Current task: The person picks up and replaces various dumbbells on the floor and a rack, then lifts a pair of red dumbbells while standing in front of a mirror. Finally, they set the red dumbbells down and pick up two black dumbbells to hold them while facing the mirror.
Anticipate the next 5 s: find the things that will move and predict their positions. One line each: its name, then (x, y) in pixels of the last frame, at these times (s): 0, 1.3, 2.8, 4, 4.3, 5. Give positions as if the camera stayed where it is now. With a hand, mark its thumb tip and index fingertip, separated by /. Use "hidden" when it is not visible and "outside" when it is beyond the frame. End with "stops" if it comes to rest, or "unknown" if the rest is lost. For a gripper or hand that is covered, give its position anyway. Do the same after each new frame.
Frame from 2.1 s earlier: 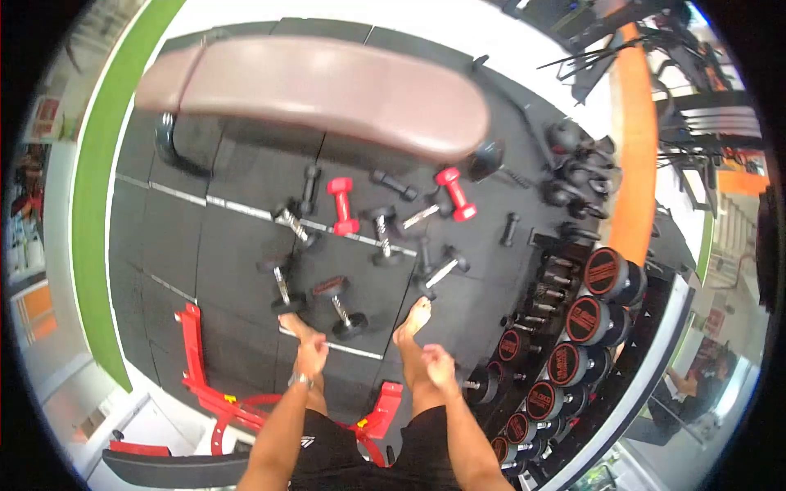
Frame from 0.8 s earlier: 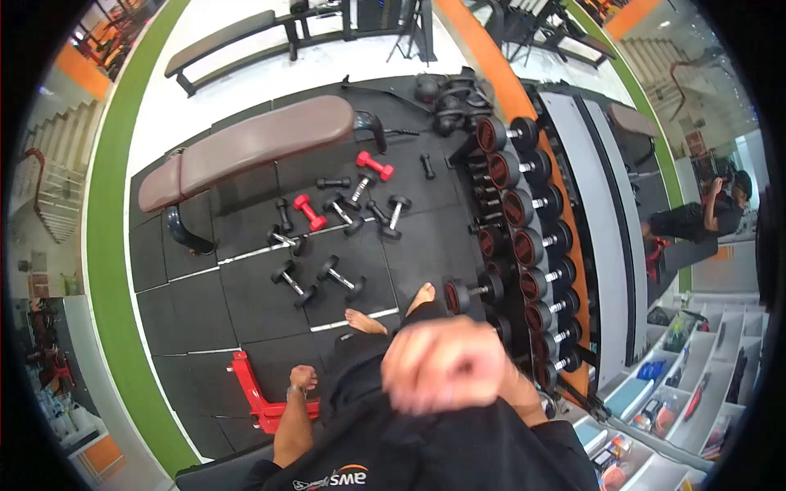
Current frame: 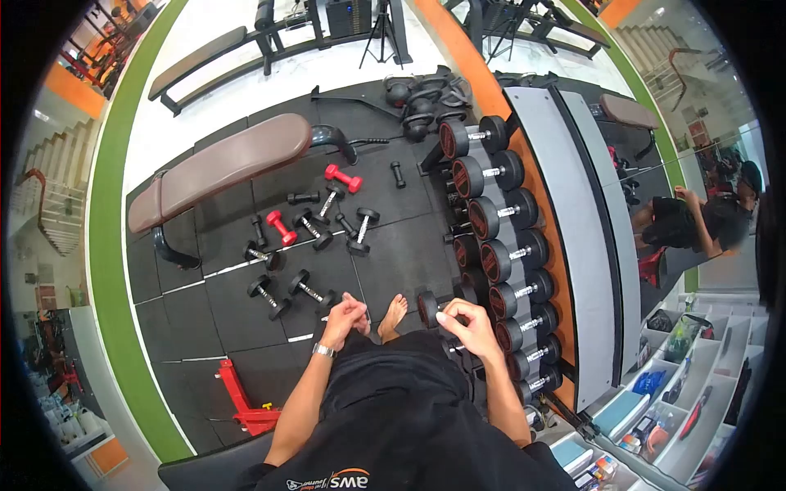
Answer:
small black dumbbell: (346, 226) (346, 226) (344, 226) (352, 206) (367, 186) (375, 202)
small black dumbbell: (398, 174) (398, 174) (404, 173) (392, 194) (389, 175) (401, 205)
left hand: (361, 306)/(363, 307) (327, 215)/(319, 223) (345, 219)/(336, 224) (358, 196)/(358, 199) (373, 174)/(374, 179) (393, 197)/(387, 207)
right hand: (439, 320)/(446, 325) (389, 181)/(400, 163) (397, 171)/(407, 169) (381, 187)/(386, 195) (377, 167)/(380, 174) (397, 193)/(392, 204)

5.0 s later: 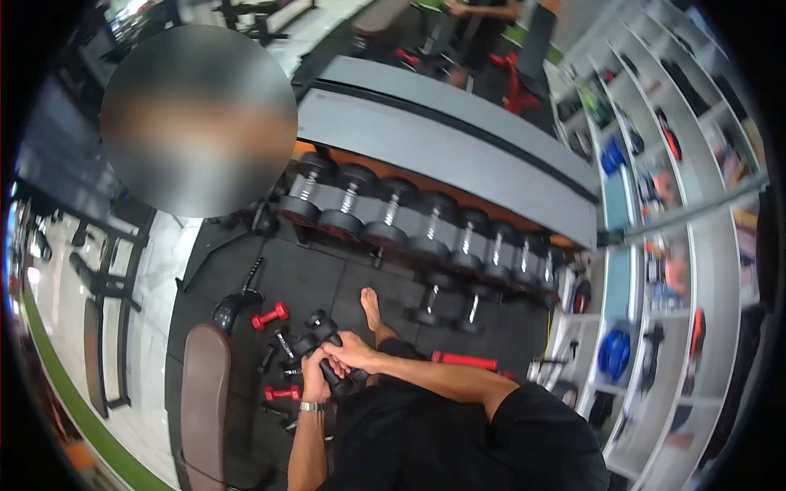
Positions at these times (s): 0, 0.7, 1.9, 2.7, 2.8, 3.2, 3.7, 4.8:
small black dumbbell: (322, 366) (489, 350) (534, 288) (580, 268) (591, 263) (611, 240) (594, 224) (581, 208)
small black dumbbell: (336, 347) (500, 353) (542, 301) (585, 278) (594, 272) (610, 249) (599, 230) (588, 213)
left hand: (326, 349)/(331, 360) (496, 344)/(494, 352) (537, 289)/(536, 297) (582, 268)/(582, 273) (592, 262)/(592, 267) (611, 240)/(609, 241) (597, 222)/(589, 223) (585, 207)/(574, 205)
right hand: (324, 345)/(331, 354) (499, 337)/(495, 348) (542, 283)/(537, 294) (585, 263)/(583, 271) (593, 258)/(591, 266) (609, 239)/(608, 244) (598, 222)/(595, 225) (590, 204)/(586, 210)

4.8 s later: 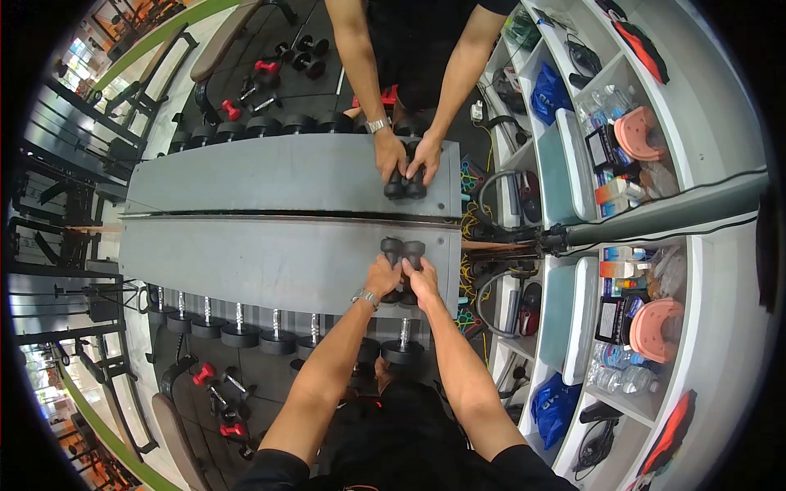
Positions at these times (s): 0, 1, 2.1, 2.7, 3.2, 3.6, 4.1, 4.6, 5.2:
left hand: (401, 264)/(383, 263) (405, 262)/(385, 258) (404, 259)/(388, 255) (403, 280)/(384, 263) (377, 325)/(366, 298) (289, 398)/(283, 376) (267, 449)/(272, 441) (233, 471)/(236, 464) (232, 464)/(237, 460)
right hand: (405, 261)/(419, 259) (413, 263)/(423, 255) (413, 261)/(423, 254) (410, 266)/(424, 256) (412, 307)/(427, 280) (326, 364)/(321, 341) (274, 430)/(252, 414) (219, 439)/(202, 422) (193, 443)/(180, 431)

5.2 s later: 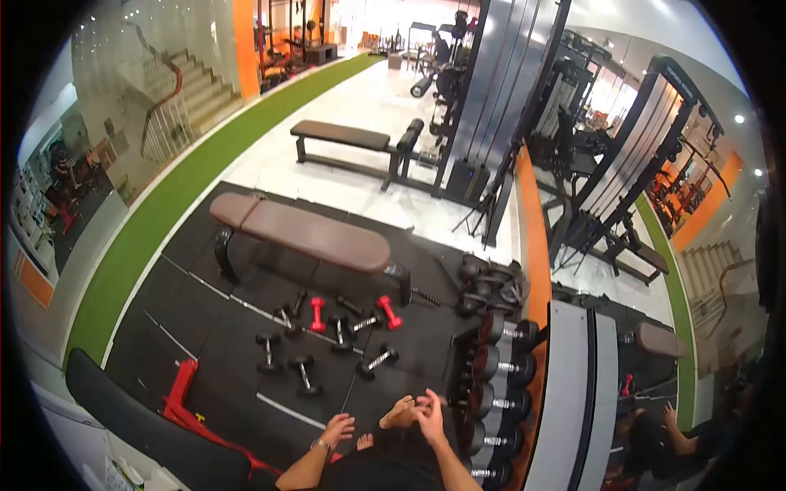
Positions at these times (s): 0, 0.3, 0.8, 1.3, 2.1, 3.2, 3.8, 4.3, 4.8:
left hand: (352, 420)/(349, 415) (367, 379)/(362, 376) (376, 333)/(370, 335) (316, 308)/(310, 313) (319, 311)/(300, 313) (310, 304)/(300, 296) (301, 302)/(295, 295) (298, 301)/(295, 295) (302, 307)/(298, 299)
right hand: (413, 410)/(428, 391) (415, 369)/(426, 352) (403, 319)/(403, 309) (354, 300)/(353, 290) (343, 300)/(344, 280) (337, 311)/(340, 297) (345, 306)/(348, 293) (349, 301)/(351, 293) (355, 304)/(360, 298)

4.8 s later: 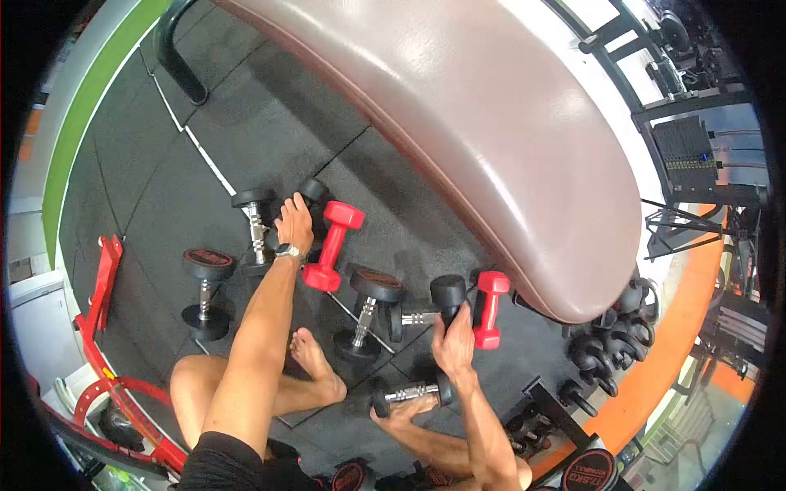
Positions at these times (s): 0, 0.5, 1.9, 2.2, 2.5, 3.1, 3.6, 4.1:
medium black dumbbell: (298, 215) (299, 387) hidden hidden hidden hidden hidden hidden
medium black dumbbell: (452, 320) outside hidden hidden hidden hidden hidden hidden
left hand: (299, 220)/(296, 197) (321, 396)/(306, 350) unknown
right hand: (439, 318)/(462, 301) outside/(455, 482) unknown

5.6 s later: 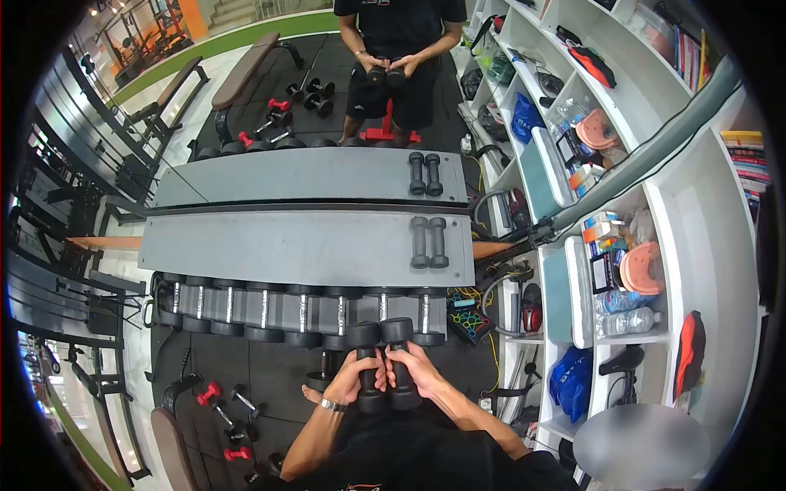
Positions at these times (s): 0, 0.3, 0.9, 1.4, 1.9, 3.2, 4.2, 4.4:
medium black dumbbell: (367, 367) (381, 336) (378, 258) (379, 240) stops
medium black dumbbell: (400, 365) (410, 333) (404, 258) (399, 242) stops
left hand: (379, 361)/(382, 363) (387, 332)/(392, 325) (386, 251)/(379, 248) (388, 232)/(376, 229) (385, 233)/(372, 230) (390, 232)/(374, 232) (386, 265)/(366, 249) (370, 318)/(348, 301)
right hand: (389, 353)/(386, 356) (402, 329)/(397, 322) (398, 257)/(402, 244) (393, 240)/(408, 228) (396, 237)/(408, 228) (422, 244)/(447, 230) (401, 272)/(405, 250) (388, 295)/(386, 273)

